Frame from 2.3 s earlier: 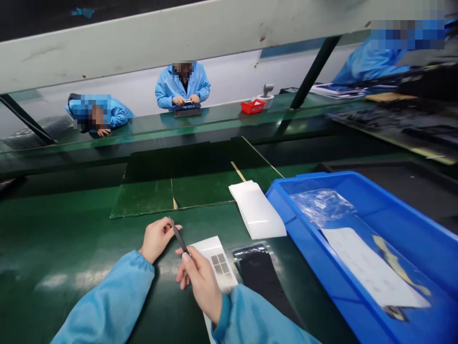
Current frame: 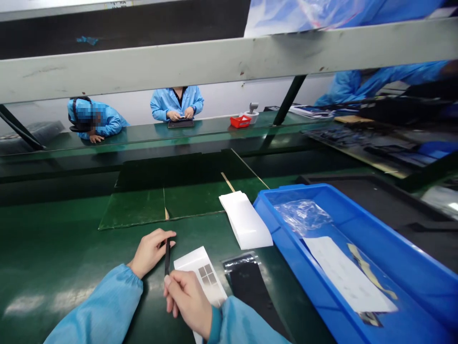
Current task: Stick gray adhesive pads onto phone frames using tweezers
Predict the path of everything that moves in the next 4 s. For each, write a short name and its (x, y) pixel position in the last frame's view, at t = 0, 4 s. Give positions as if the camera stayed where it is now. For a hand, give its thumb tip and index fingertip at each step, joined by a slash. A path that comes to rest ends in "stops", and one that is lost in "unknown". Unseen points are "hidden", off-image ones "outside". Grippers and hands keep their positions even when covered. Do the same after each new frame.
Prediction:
black tweezers: (167, 258) (160, 264)
left hand: (173, 241)/(175, 231) (171, 251)/(170, 241)
right hand: (164, 273)/(165, 296) (154, 285)/(156, 274)

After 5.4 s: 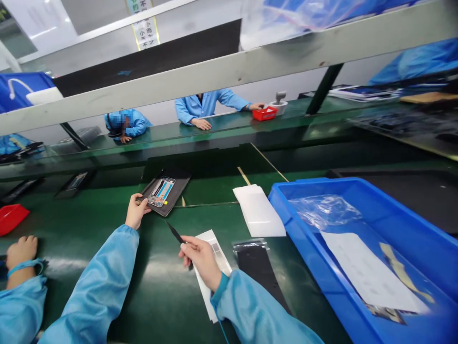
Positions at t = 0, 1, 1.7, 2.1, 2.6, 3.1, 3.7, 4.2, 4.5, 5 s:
black tweezers: (179, 239) (259, 260) (245, 269) (236, 266) (231, 267) (231, 268) (232, 268) (237, 274) (234, 277) (230, 277)
black tray with phone frame: (164, 193) (154, 276) (156, 269) stops
gray adhesive pad: hidden hidden (208, 273) (208, 273) (208, 273) (208, 273) (207, 272) (207, 275) (203, 279) (200, 279)
left hand: (148, 199)/(142, 197) (169, 230)/(177, 225) (216, 285)/(210, 247) (211, 288)/(214, 254) (212, 288)/(214, 254) (213, 288)/(214, 254) (213, 288)/(214, 255) (206, 279)/(209, 276) (199, 274)/(202, 280) (196, 274)/(199, 278)
right hand: (181, 244)/(178, 239) (258, 255)/(259, 268) (232, 277)/(239, 270) (219, 269)/(222, 265) (214, 270)/(216, 266) (215, 271)/(216, 267) (216, 272)/(217, 268) (218, 276)/(219, 271) (213, 280)/(217, 274) (211, 280)/(214, 275)

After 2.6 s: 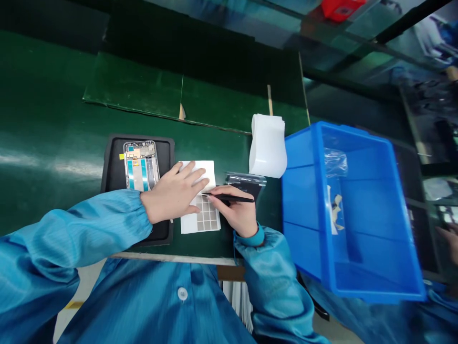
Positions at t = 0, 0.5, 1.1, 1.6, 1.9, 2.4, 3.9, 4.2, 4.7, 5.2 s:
black tweezers: (230, 197) (231, 198) (231, 198) (252, 212) (248, 216) (244, 216) (162, 154) stops
gray adhesive pad: (200, 198) (200, 198) (200, 197) (208, 205) (204, 209) (200, 209) (138, 162) (139, 162) (140, 163) (143, 165)
left hand: (199, 208)/(209, 180) (200, 208)/(209, 180) (200, 208)/(209, 180) (205, 209)/(207, 205) (198, 204)/(200, 209) (194, 203)/(198, 209) (125, 166)/(130, 166) (126, 165)/(130, 165) (126, 166)/(130, 165) (130, 171)/(138, 163)
right hand: (209, 196)/(211, 193) (209, 197)/(211, 194) (210, 198)/(213, 195) (222, 208)/(227, 205) (218, 213)/(222, 207) (215, 213)/(220, 209) (142, 156)/(148, 156) stops

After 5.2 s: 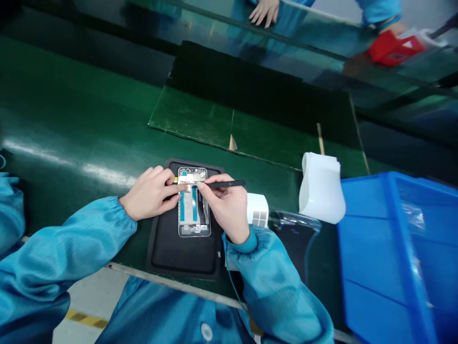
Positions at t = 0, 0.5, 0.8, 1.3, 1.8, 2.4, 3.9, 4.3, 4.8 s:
black tweezers: (220, 184) (267, 208) (282, 237) (354, 287) (373, 289) (390, 283) (399, 288) (402, 286) (306, 230)
small black adhesive strip: hidden hidden hidden hidden hidden hidden (338, 251) (332, 244) (263, 221)
left hand: (180, 195)/(185, 187) (177, 192)/(188, 184) (177, 194)/(189, 188) (171, 194)/(188, 191) (272, 220)/(279, 211) (311, 234)/(313, 227) (330, 248)/(328, 248) (316, 234)/(308, 219) (185, 162)/(185, 158)
right hand: (199, 182)/(204, 183) (236, 202)/(241, 201) (253, 230)/(258, 228) (305, 262)/(313, 260) (344, 271)/(347, 265) (360, 262)/(364, 257) (364, 265)/(376, 268) (363, 260)/(368, 260) (283, 221)/(288, 220)

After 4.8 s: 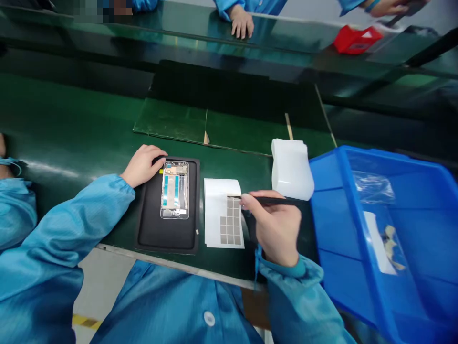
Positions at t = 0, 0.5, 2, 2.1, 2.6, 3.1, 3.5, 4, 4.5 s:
black tweezers: (261, 199) (197, 168) (195, 169) (195, 169) (195, 171) (196, 172) (197, 171) (201, 168) (246, 173)
small black adhesive strip: (229, 197) (176, 172) (172, 176) (172, 176) (173, 176) (173, 176) (175, 176) stops
left hand: (166, 158)/(168, 155) (161, 172)/(167, 167) (163, 175)/(170, 172) (163, 175)/(170, 172) (164, 175)/(169, 172) (166, 180)/(172, 175) (167, 184)/(173, 179) (167, 184)/(174, 178) (149, 181)/(139, 187)
right hand: (242, 194)/(249, 194) (179, 168)/(184, 170) (178, 170)/(183, 171) (178, 170)/(183, 171) (178, 171)/(183, 172) (179, 173)/(183, 173) (180, 170)/(184, 171) (183, 165)/(188, 167) (221, 170)/(226, 171)

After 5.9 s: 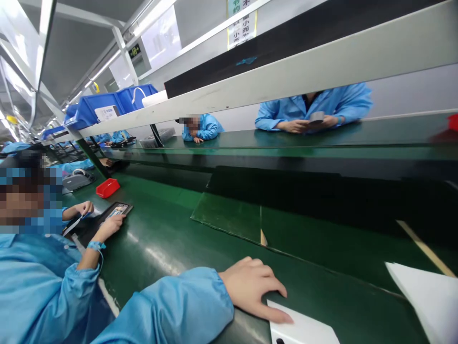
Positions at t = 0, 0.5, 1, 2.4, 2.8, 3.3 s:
black tweezers: hidden hidden hidden outside (294, 343) outside
left hand: (292, 334)/(284, 297) (294, 333)/(284, 294) (284, 315)/(281, 297) (276, 298)/(278, 290) (274, 293)/(278, 291) (273, 292)/(278, 292)

